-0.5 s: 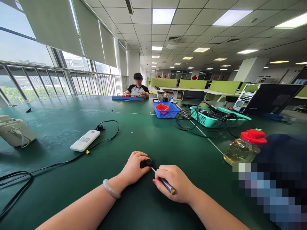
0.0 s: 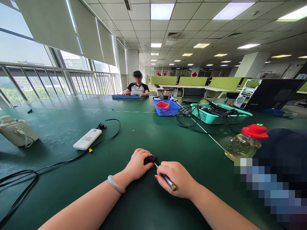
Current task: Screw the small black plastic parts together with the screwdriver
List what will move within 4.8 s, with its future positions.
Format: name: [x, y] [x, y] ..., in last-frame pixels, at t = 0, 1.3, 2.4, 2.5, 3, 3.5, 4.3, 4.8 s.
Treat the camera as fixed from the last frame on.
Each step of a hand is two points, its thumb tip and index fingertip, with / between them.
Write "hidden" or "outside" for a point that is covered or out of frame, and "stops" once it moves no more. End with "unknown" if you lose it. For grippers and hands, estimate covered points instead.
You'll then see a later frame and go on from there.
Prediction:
screwdriver with gold end cap: [166, 178] [172, 172] [170, 176] [170, 178] [168, 182] [167, 183] [170, 178] [170, 156]
right hand: [158, 176]/[162, 181] [162, 167]/[167, 177] [161, 172]/[164, 180] [161, 172]/[164, 180] [159, 176]/[164, 184] [159, 177]/[163, 182] [158, 175]/[163, 178] [167, 157]/[164, 153]

